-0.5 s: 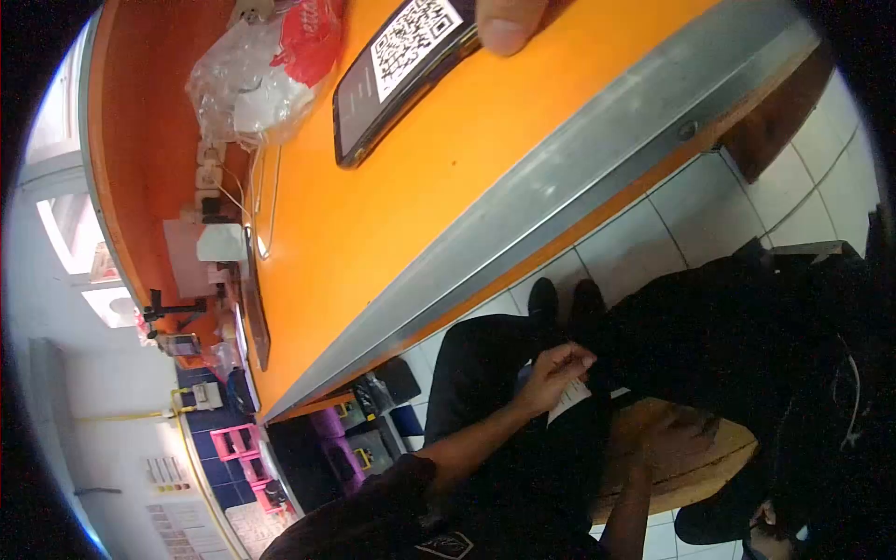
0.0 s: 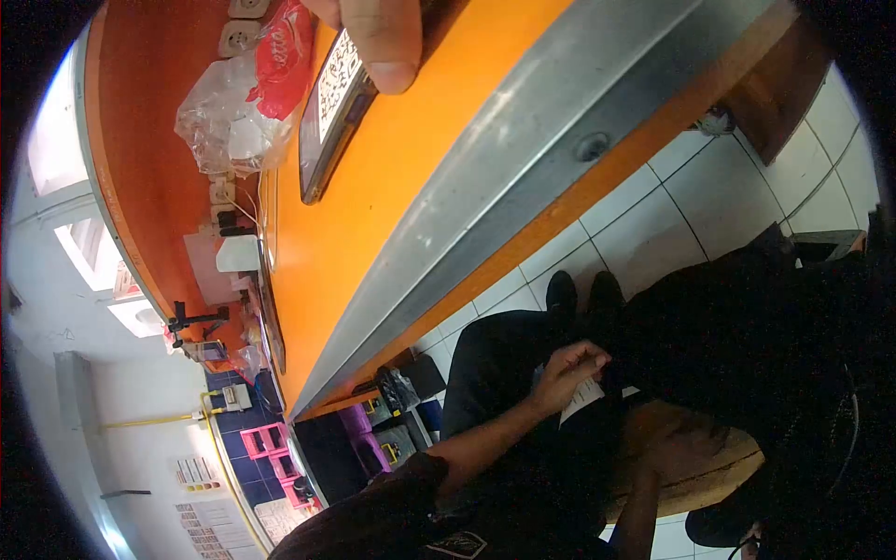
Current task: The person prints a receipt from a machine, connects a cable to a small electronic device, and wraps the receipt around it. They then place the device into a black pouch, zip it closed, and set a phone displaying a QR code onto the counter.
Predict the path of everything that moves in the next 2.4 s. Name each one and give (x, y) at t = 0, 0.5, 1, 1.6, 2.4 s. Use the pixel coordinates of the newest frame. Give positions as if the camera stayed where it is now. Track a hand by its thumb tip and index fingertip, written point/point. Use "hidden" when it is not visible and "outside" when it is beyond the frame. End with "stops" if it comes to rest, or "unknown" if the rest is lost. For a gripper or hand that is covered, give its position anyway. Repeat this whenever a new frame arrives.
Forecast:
white paper receipt: (582, 398) (582, 398) (580, 399) (530, 442) (441, 437)
left hand: (600, 355)/(606, 358) (598, 354)/(607, 357) (596, 352)/(606, 357) (563, 421)/(569, 395) (439, 426)/(439, 417)
right hand: (691, 409)/(720, 408) (689, 410)/(716, 412) (688, 409)/(712, 414) (686, 403)/(717, 411) (653, 421)/(690, 418)

